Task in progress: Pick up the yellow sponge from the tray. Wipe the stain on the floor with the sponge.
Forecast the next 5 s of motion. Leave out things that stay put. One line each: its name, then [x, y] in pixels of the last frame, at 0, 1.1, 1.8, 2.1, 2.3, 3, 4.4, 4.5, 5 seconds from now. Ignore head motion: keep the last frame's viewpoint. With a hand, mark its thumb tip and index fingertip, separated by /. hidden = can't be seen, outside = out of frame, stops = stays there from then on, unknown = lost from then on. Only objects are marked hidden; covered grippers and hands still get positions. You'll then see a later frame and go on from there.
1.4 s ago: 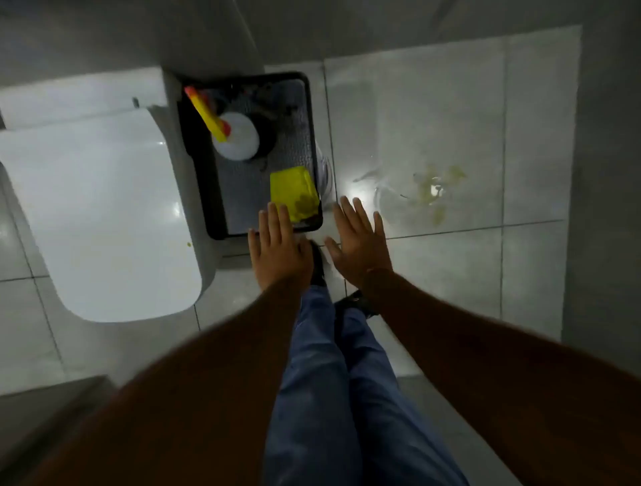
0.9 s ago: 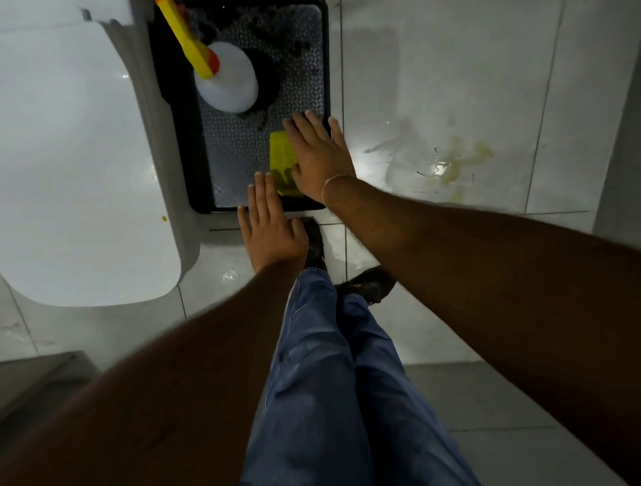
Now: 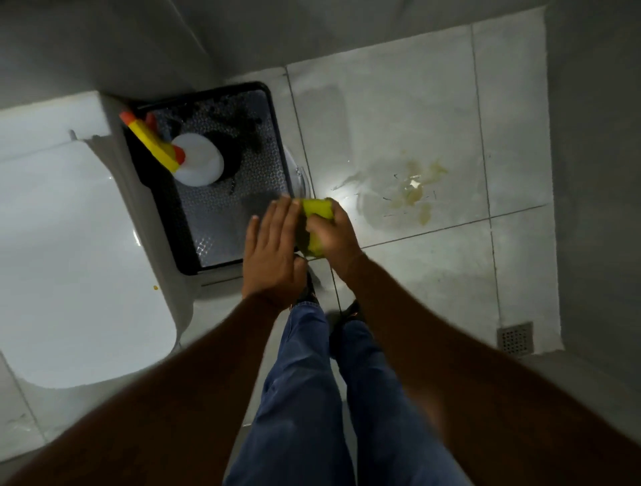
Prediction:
yellow sponge: [317, 222] [429, 216] [407, 219] [377, 236] [414, 227] [404, 211] [393, 206] [392, 214] [405, 203]
left hand: [297, 257]/[289, 200] [361, 233]/[352, 211] [357, 227]/[351, 209] [358, 231]/[352, 212] [358, 232]/[353, 212] [351, 234]/[343, 215] [353, 226]/[348, 205] stops
right hand: [306, 221]/[302, 208] [430, 218]/[441, 211] [402, 231]/[404, 210] [379, 245]/[370, 232] [411, 236]/[410, 221] [398, 226]/[400, 203] [391, 220]/[386, 197] [396, 228]/[384, 209] [403, 218]/[400, 194]

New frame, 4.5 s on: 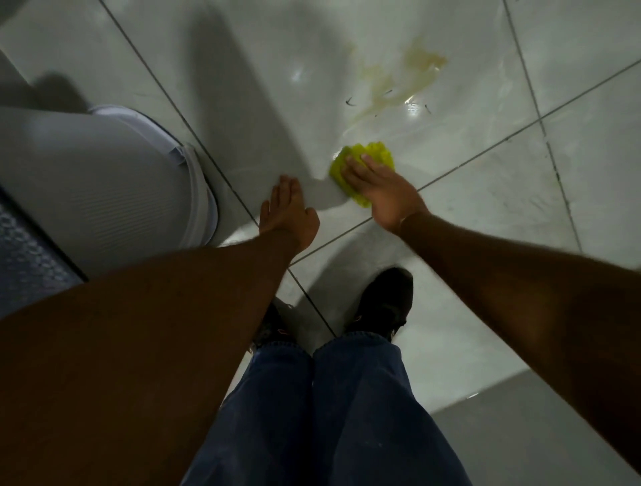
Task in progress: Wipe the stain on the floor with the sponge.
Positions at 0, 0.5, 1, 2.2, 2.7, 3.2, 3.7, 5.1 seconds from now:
yellow sponge: [362, 170] [379, 144] [386, 101] [462, 57] [423, 63] [301, 147] [340, 101] [346, 215]
left hand: [306, 210]/[290, 180] [309, 211]/[294, 180] [302, 217]/[288, 179] [290, 209]/[274, 166] [293, 210]/[276, 167] [280, 200]/[258, 159] [273, 208]/[252, 166] [305, 319]/[258, 240]
right hand: [377, 193]/[346, 166] [383, 172]/[365, 130] [375, 132]/[373, 86] [430, 88]/[464, 45] [413, 106]/[414, 51] [309, 164]/[282, 144] [338, 139]/[326, 90] [366, 241]/[349, 215]

